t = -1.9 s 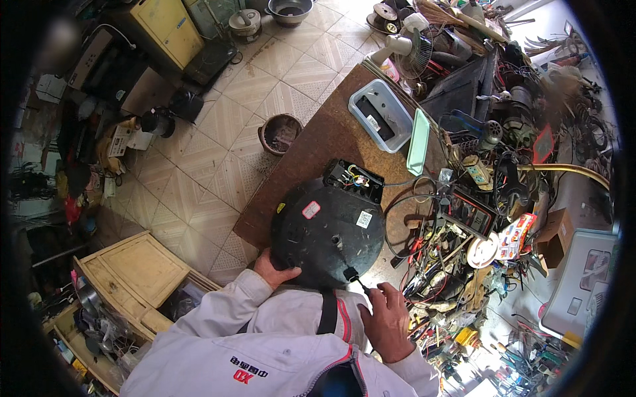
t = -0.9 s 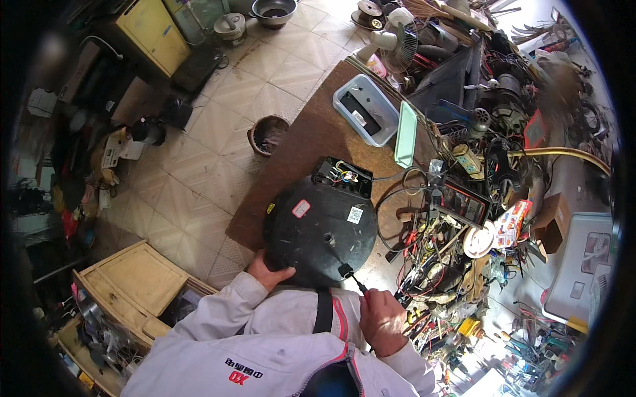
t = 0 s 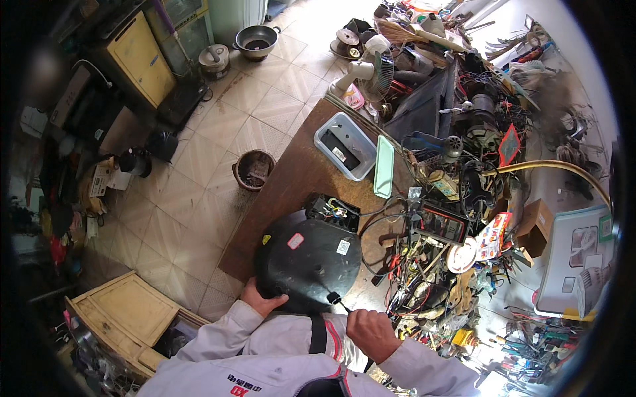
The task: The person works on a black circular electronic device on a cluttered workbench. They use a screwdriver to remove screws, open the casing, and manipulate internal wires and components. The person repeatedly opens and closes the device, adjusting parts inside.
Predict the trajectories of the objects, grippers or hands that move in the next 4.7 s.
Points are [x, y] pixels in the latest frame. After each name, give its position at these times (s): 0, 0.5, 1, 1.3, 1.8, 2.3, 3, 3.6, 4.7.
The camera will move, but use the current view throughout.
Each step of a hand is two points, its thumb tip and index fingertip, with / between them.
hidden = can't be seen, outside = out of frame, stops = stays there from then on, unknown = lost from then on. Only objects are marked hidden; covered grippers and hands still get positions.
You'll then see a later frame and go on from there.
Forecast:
red-handled screwdriver: [352, 314] [352, 315] [353, 316] [356, 314] [379, 306] [362, 321] [371, 315] [339, 327] [329, 330]
small screw: hidden hidden hidden hidden hidden hidden [345, 145] [296, 313] [290, 302]
left hand: [285, 299]/[266, 277] [290, 299]/[267, 277] [288, 300]/[265, 276] [285, 300]/[265, 278] [264, 296]/[251, 273] [346, 155]/[344, 149] [345, 148]/[346, 143] [295, 309]/[297, 304] [277, 300]/[287, 299]
right hand: [358, 325]/[363, 324] [351, 325]/[359, 322] [349, 319]/[358, 321] [348, 317]/[355, 318] [374, 317]/[381, 309] [360, 328]/[363, 318] [367, 323]/[373, 314] [344, 337]/[341, 321] [331, 339]/[340, 331]

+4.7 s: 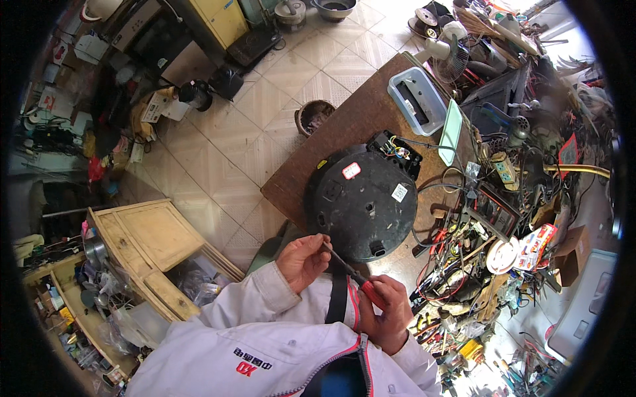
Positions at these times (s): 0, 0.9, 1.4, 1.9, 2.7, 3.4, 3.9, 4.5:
red-handled screwdriver: [360, 280] [342, 236] [331, 230] [325, 225] [325, 226] hidden hidden [326, 232]
small screw: [326, 242] [320, 217] hidden hidden hidden hidden hidden hidden
right hand: [358, 292]/[373, 282] [344, 252]/[348, 238] [334, 245]/[334, 232] [319, 243]/[327, 236] [309, 242]/[322, 237] [322, 246]/[326, 240] [316, 245]/[329, 243] [330, 255]/[341, 253]

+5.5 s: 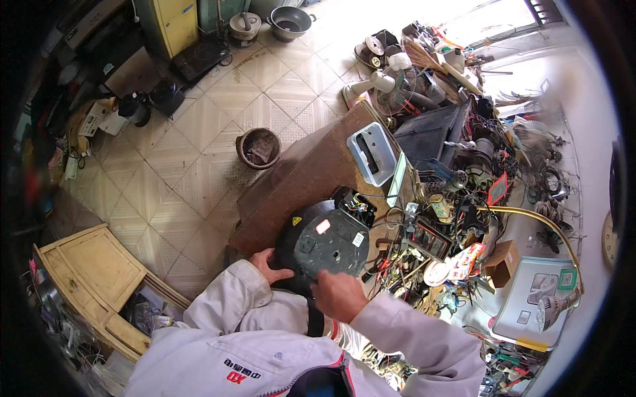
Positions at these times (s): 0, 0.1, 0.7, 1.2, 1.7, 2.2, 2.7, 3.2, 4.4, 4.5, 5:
black round appliance: [324, 245] [326, 246] [325, 244] [321, 246] [348, 248] stops
red-handled screwdriver: [312, 281] [308, 281] [316, 278] [378, 318] [397, 225] [383, 209] [381, 212] [380, 214] [377, 213] [379, 213] [386, 241]
black power cord: [391, 197] [391, 197] [391, 197] [391, 197] [392, 194] [400, 208] [398, 207] [398, 207] [395, 207] [396, 207] [388, 208]
left hand: [294, 275]/[282, 254] [295, 275]/[283, 255] [293, 275]/[280, 254] [279, 267]/[266, 243] [337, 196]/[344, 183] [350, 203]/[357, 198] [351, 208]/[355, 204] stops
right hand: [316, 289]/[324, 288] [312, 297]/[323, 294] [315, 283]/[324, 284] [371, 329]/[373, 320] [379, 231]/[386, 223] [371, 211]/[374, 203] [368, 216]/[373, 209] [367, 217]/[371, 211] [361, 217]/[364, 211] [364, 215]/[367, 209] [375, 243]/[378, 243]

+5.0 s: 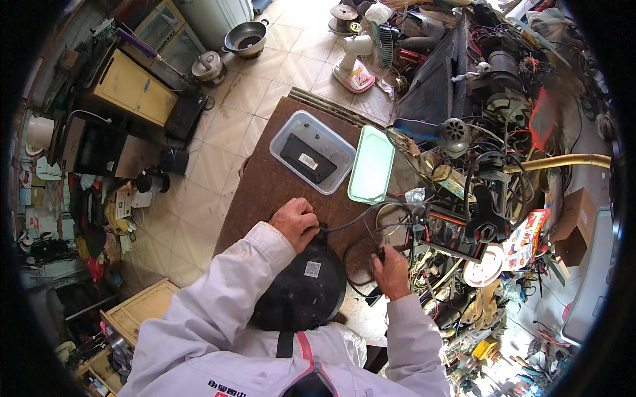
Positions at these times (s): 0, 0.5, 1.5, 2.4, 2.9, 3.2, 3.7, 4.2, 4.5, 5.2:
red-handled screwdriver: [381, 253] [354, 270] stops
black rectangular cover plate: [308, 159] [308, 159] [311, 152] [340, 268] [303, 268] [300, 268] [300, 256] [300, 226] [292, 232] [294, 234]
black power cord: [368, 211] [350, 223] [344, 228] [363, 215] stops
left hand: [314, 231]/[313, 225] [315, 233]/[313, 227] [321, 235]/[319, 230] [283, 204]/[288, 199] [274, 264]/[276, 247] [279, 257]/[284, 246] [275, 249]/[281, 232] [260, 222]/[268, 194] [280, 252]/[280, 206] [276, 247]/[278, 206]
right hand: [374, 255]/[380, 253] [354, 202]/[359, 198] [335, 155]/[341, 155] [354, 278]/[358, 276] [327, 278]/[331, 273] [325, 277]/[325, 272] [334, 267]/[316, 258] [325, 248]/[326, 226] [319, 255]/[318, 232] [321, 257]/[317, 230]

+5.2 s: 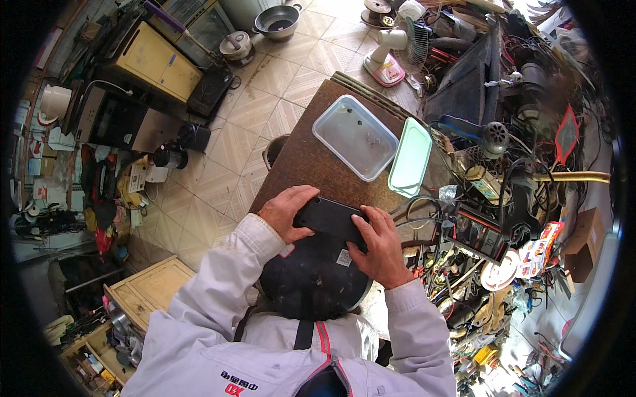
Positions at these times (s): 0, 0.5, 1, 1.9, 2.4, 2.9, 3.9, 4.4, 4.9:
black rectangular cover plate: [333, 219] [330, 219] [330, 218] [334, 221] [334, 219] [334, 218] [379, 308] [373, 303] [387, 299]
left hand: [308, 232]/[317, 189] [310, 232]/[317, 191] [311, 234]/[318, 185] [321, 238]/[327, 195] [317, 236]/[324, 196] [313, 237]/[322, 194] [266, 255]/[257, 230] [268, 255]/[262, 236] [270, 248]/[268, 231]
right hand: [354, 245]/[355, 217] [354, 246]/[354, 216] [355, 247]/[356, 216] [357, 247]/[357, 217] [354, 248]/[355, 217] [351, 249]/[354, 218] [369, 325]/[389, 314] [362, 318]/[387, 308] [373, 311]/[397, 308]

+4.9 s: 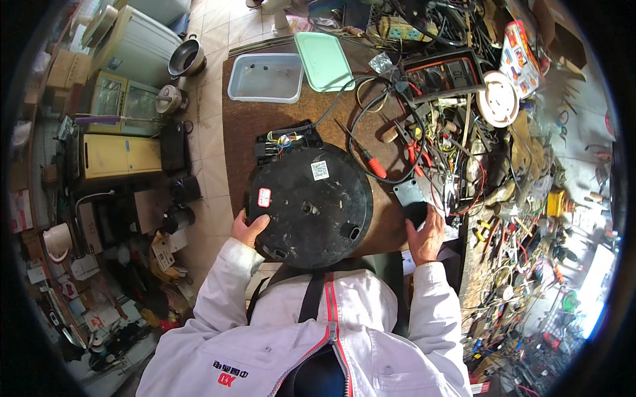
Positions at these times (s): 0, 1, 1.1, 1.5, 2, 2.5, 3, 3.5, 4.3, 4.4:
black round appliance: [308, 200] [309, 204] [310, 204] [313, 205] [316, 204] [314, 204] [315, 205] [319, 205] stops
left hand: [264, 216]/[261, 206] [275, 224]/[248, 199] [276, 226]/[249, 198] [282, 228]/[250, 194] [285, 231]/[252, 192] [274, 230]/[246, 192] [265, 232]/[239, 193] [273, 236]/[243, 195] [284, 246]/[249, 189] [282, 246]/[247, 189]
right hand: [410, 222]/[430, 204] [365, 229]/[381, 209] [360, 231]/[376, 211] [359, 235]/[375, 212] [358, 236]/[373, 214] [355, 237]/[368, 215] [355, 237]/[370, 213] [356, 238]/[368, 212] [350, 244]/[364, 215] [350, 245]/[365, 215]

